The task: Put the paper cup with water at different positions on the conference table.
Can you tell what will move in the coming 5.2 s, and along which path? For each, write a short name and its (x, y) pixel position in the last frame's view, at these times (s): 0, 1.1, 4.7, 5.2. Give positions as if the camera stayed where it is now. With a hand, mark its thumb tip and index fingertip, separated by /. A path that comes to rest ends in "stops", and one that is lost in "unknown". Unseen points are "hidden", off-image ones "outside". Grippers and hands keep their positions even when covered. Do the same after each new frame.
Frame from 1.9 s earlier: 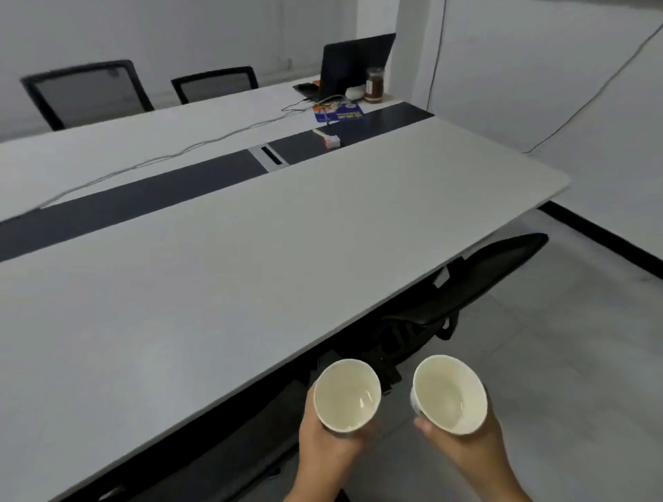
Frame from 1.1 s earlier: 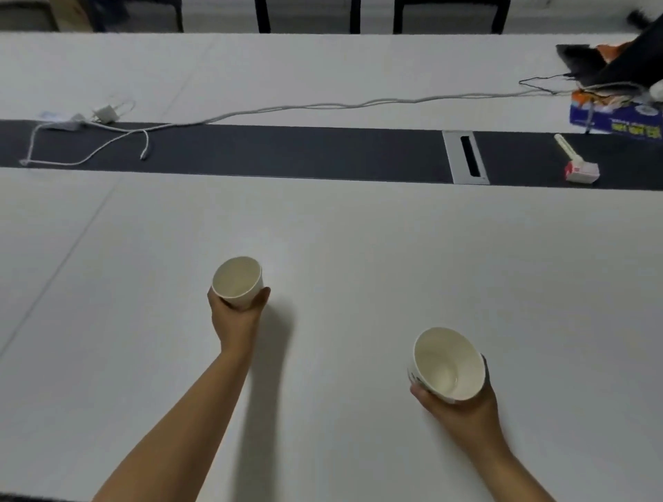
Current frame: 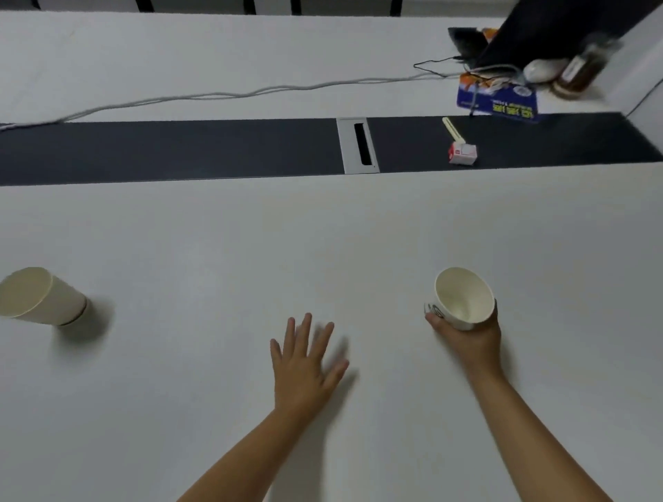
white paper cup: (461, 299) (492, 265) hidden hidden
left hand: (348, 356)/(327, 318) (361, 354)/(341, 320) unknown
right hand: (424, 315)/(461, 289) (461, 286)/(494, 265) unknown

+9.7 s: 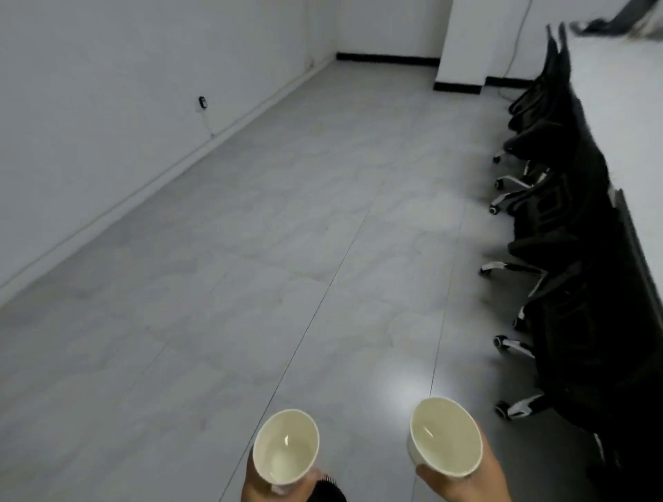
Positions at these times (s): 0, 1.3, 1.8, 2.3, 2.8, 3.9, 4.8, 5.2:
white paper cup: hidden (536, 126) outside outside outside outside stops
white paper cup: hidden (594, 159) outside outside outside outside outside outside

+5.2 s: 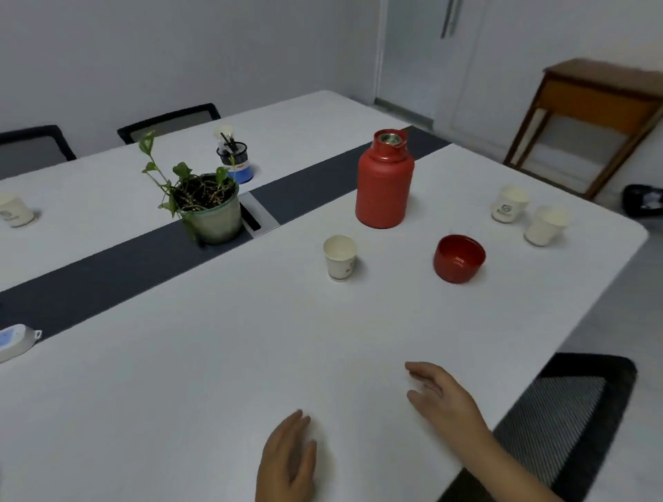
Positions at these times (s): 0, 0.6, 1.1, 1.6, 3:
left hand: (316, 446)/(324, 414) outside outside outside (577, 229)/(577, 230)
right hand: (405, 397)/(403, 372) outside outside outside (544, 200)/(524, 191)

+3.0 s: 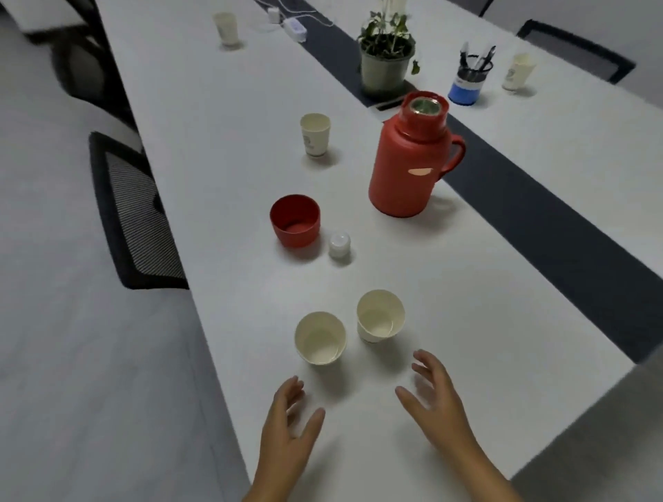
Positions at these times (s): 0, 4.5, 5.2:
white paper cup: (320, 338) outside outside
white paper cup: (379, 316) outside outside
left hand: (320, 412)/(302, 380) outside outside
right hand: (392, 392)/(407, 353) outside outside

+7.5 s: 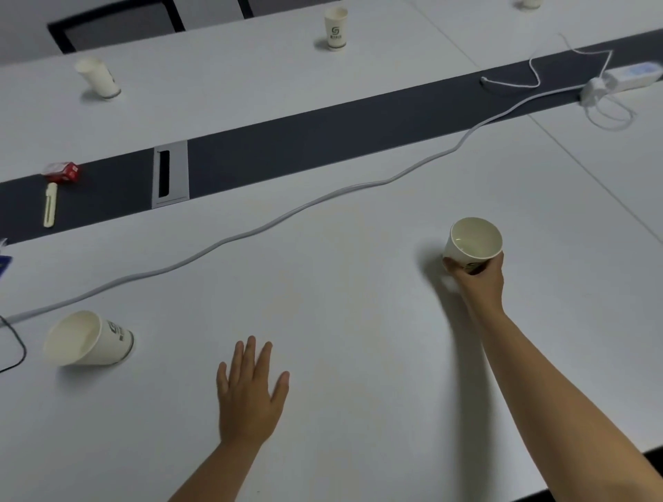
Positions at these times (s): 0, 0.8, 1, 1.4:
white paper cup: (473, 244) (469, 277) (469, 277) hidden
left hand: (287, 361)/(269, 361) outside outside unknown
right hand: (444, 260)/(478, 239) outside outside unknown

